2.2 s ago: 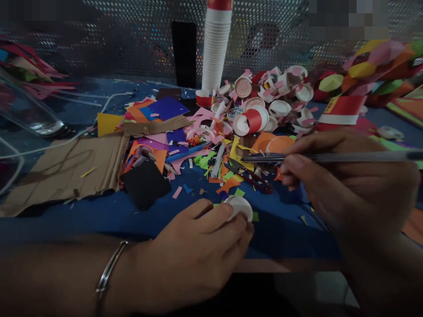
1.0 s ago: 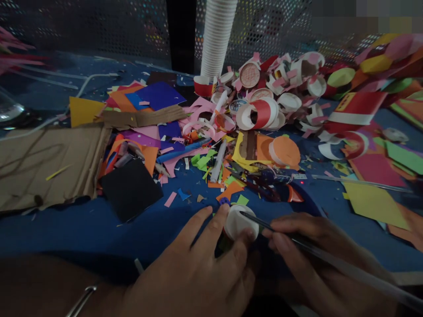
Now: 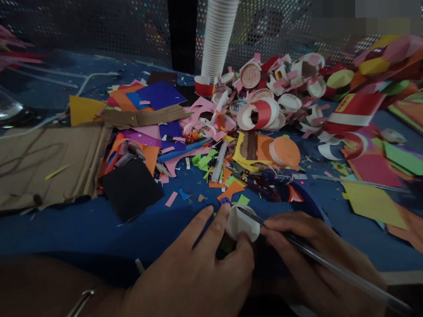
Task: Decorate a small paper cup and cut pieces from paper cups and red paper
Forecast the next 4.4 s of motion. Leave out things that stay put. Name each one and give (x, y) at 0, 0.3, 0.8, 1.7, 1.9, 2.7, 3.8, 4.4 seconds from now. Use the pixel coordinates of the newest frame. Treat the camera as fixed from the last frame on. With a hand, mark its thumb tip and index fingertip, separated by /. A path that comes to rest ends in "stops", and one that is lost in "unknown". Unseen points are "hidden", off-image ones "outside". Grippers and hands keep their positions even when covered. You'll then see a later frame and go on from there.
clear ballpoint pen with black grip: (321, 259) (322, 260) (324, 263) (319, 257) (319, 256) (321, 261) (325, 265) (326, 268)
left hand: (249, 273)/(252, 247) (252, 277)/(253, 252) (251, 281)/(255, 255) (251, 274)/(250, 252) (250, 275)/(249, 252) (252, 278)/(250, 259) (252, 282)/(253, 255) (252, 282)/(251, 254)
right hand: (276, 234)/(267, 231) (279, 236)/(268, 234) (281, 244)/(270, 239) (279, 235)/(269, 235) (279, 234)/(267, 234) (280, 241)/(270, 238) (284, 242)/(273, 241) (283, 242)/(274, 242)

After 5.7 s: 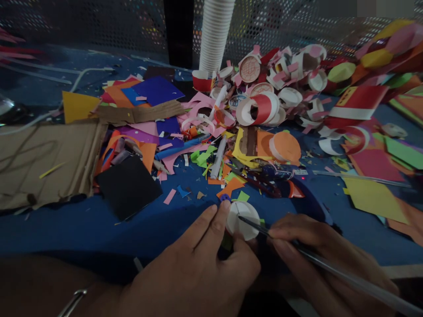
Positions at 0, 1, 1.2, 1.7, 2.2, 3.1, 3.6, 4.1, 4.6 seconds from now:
clear ballpoint pen with black grip: (324, 262) (327, 267) (328, 266) (335, 261) (331, 259) (321, 259) (324, 265) (333, 263) (336, 262)
left hand: (247, 271)/(249, 241) (245, 275)/(245, 244) (246, 273)/(245, 243) (246, 272)/(248, 239) (244, 279)/(245, 244) (240, 276)/(242, 244) (240, 276)/(243, 245) (244, 288)/(245, 247) (245, 279)/(245, 245)
right hand: (279, 241)/(271, 239) (284, 245)/(277, 248) (288, 243)/(280, 248) (293, 238)/(288, 243) (291, 234)/(280, 236) (277, 238)/(269, 238) (280, 241)/(273, 242) (291, 237)/(280, 235) (293, 235)/(281, 233)

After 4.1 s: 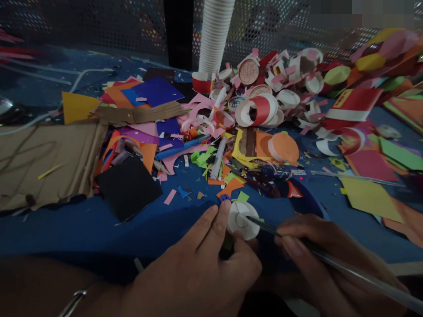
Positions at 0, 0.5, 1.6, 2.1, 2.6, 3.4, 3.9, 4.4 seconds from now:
clear ballpoint pen with black grip: (332, 261) (335, 260) (344, 262) (344, 239) (342, 228) (332, 228) (333, 229) (320, 228)
left hand: (244, 288)/(245, 247) (245, 278)/(245, 245) (244, 281)/(247, 248) (244, 282)/(249, 243) (235, 276)/(245, 239) (242, 279)/(254, 234) (239, 273)/(250, 238) (239, 277)/(245, 240)
right hand: (290, 236)/(280, 234) (292, 234)/(281, 233) (288, 229)/(279, 240) (281, 221)/(285, 244) (279, 211)/(275, 233) (269, 219)/(267, 239) (267, 213)/(260, 224) (258, 215)/(251, 223)

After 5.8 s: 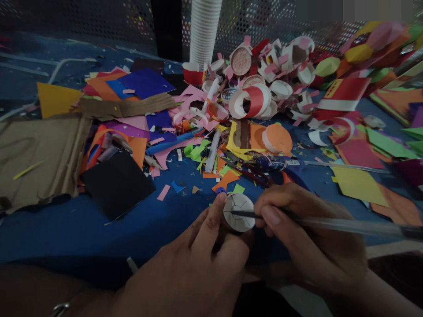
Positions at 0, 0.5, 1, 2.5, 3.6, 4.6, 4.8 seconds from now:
clear ballpoint pen with black grip: (327, 224) (321, 226) (323, 226) (321, 231) (320, 234) (323, 231) (326, 229)

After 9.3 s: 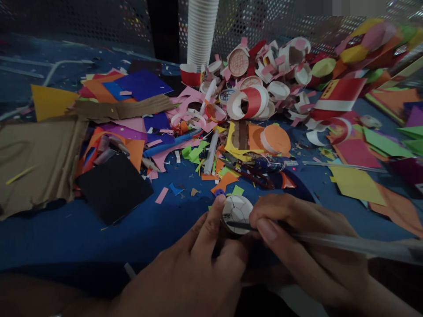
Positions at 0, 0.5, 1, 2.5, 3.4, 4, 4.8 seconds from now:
clear ballpoint pen with black grip: (321, 240) (322, 241) (322, 242) (329, 232) (325, 234) (319, 241) (325, 238)

